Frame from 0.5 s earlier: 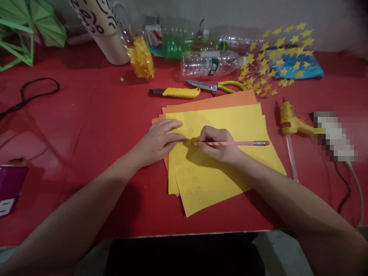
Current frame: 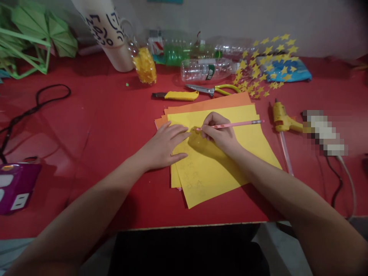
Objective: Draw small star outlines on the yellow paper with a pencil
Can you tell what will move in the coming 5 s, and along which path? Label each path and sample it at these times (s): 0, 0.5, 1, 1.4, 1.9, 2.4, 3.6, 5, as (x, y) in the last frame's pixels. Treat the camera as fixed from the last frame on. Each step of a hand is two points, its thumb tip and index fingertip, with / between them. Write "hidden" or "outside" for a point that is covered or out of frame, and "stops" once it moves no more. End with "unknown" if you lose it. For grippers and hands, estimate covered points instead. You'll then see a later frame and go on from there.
pink pencil: (230, 125) (230, 117) (230, 139) (229, 139) (229, 140) (228, 139) (231, 138) (232, 138)
yellow paper sheet with star outlines: (219, 158) (215, 152) stops
right hand: (201, 128)/(206, 129) (199, 115)/(203, 126) (202, 142)/(204, 142) (199, 141)/(204, 144) (199, 142)/(204, 145) (199, 139)/(204, 142) (202, 139)/(208, 140) (204, 141)/(209, 142)

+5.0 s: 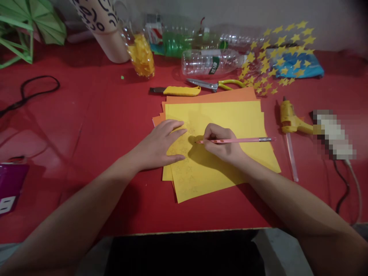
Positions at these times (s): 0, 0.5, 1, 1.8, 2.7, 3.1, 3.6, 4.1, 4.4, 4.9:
pink pencil: (236, 140) (234, 141) (238, 136) (207, 154) (357, 157) (327, 154) (327, 156) (229, 183) (228, 162) (213, 157)
yellow paper sheet with star outlines: (219, 154) (219, 154) (219, 154) (224, 152) (267, 111) (250, 121) (249, 122) (250, 135) (240, 145) (232, 145)
plain yellow paper sheet: (167, 174) (167, 174) (167, 174) (167, 174) (167, 174) (217, 158) (218, 163) (191, 176) (171, 181) (162, 180)
left hand: (187, 159)/(188, 133) (187, 158)/(187, 133) (183, 157)/(187, 134) (174, 132)/(177, 116) (185, 148)/(189, 137) (192, 152)/(196, 143) (189, 154)/(193, 147) (174, 156)/(176, 149) (166, 159)/(171, 151) (174, 145)/(176, 130)
right hand: (205, 143)/(211, 144) (203, 143)/(209, 144) (209, 126)/(209, 126) (189, 163)/(186, 139) (266, 108)/(259, 104) (297, 105)/(279, 117) (299, 106)/(280, 119) (214, 154)/(211, 158) (202, 155)/(201, 148) (197, 159)/(196, 143)

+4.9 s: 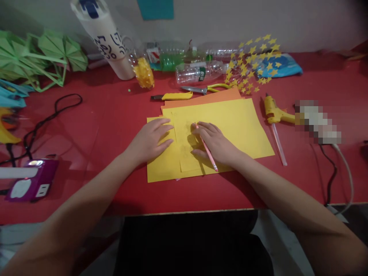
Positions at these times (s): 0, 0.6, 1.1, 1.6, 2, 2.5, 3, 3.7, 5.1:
pink pencil: (206, 148) (235, 120) (229, 120) (229, 122) (227, 124) (224, 126) (221, 127) (222, 129) (227, 130)
yellow paper sheet with star outlines: (220, 135) (210, 140) (208, 138) stops
left hand: (172, 140)/(173, 128) (184, 147)/(189, 138) stops
right hand: (193, 151)/(191, 137) (202, 126)/(203, 125) (200, 129)/(203, 127) (202, 130)/(205, 131) (201, 130)/(204, 131) (197, 130)/(201, 131) (194, 130)/(199, 131) (195, 130)/(200, 131) (199, 130)/(204, 131)

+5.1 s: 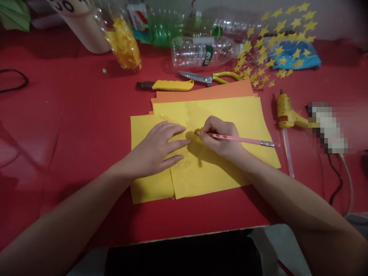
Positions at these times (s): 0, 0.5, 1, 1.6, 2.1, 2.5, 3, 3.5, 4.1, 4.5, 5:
pink pencil: (237, 139) (235, 143) (233, 146) (249, 124) (235, 141) (237, 147) (233, 146) (232, 144) stops
right hand: (201, 135)/(208, 137) (201, 139)/(205, 142) (200, 141)/(203, 145) (205, 126)/(209, 126) (199, 144)/(202, 143) (199, 146)/(203, 148) (197, 146)/(201, 149) (197, 145)/(200, 147) (197, 141)/(201, 144) stops

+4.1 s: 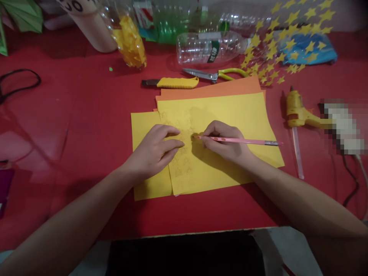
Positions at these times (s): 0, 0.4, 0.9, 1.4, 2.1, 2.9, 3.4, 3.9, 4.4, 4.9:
pink pencil: (240, 140) (239, 140) (239, 141) (244, 141) (247, 140) (241, 144) (235, 147) (234, 148) (240, 147) (246, 145)
right hand: (201, 138)/(205, 142) (200, 138)/(206, 141) (201, 138)/(207, 141) (204, 141)/(211, 143) (207, 143)/(213, 145) (202, 143)/(209, 146) (198, 143)/(203, 145) (194, 142)/(201, 146) (201, 142)/(207, 145) (205, 141)/(212, 144)

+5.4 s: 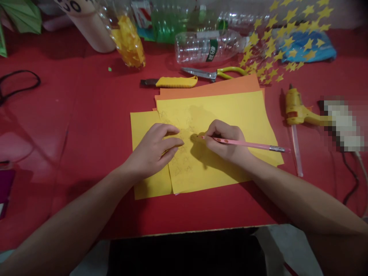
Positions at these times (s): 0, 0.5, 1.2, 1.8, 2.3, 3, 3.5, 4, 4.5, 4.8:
pink pencil: (246, 144) (242, 149) (237, 152) (238, 147) (253, 132) (243, 146) (237, 145) stops
yellow paper sheet with star outlines: (217, 144) (217, 144) (217, 144) (217, 144) (217, 144) (214, 138) stops
left hand: (176, 144)/(183, 145) (177, 144)/(182, 145) (176, 144)/(183, 144) (177, 144)/(183, 145) (183, 153)/(184, 138) (181, 153)/(184, 140) (179, 149)/(183, 142) stops
right hand: (206, 140)/(212, 143) (202, 143)/(208, 147) (199, 147)/(204, 151) (199, 144)/(206, 149) (208, 129)/(213, 131) (199, 145)/(205, 147) (198, 145)/(203, 149) (196, 146)/(203, 149) (197, 142)/(204, 145) (198, 141)/(205, 144)

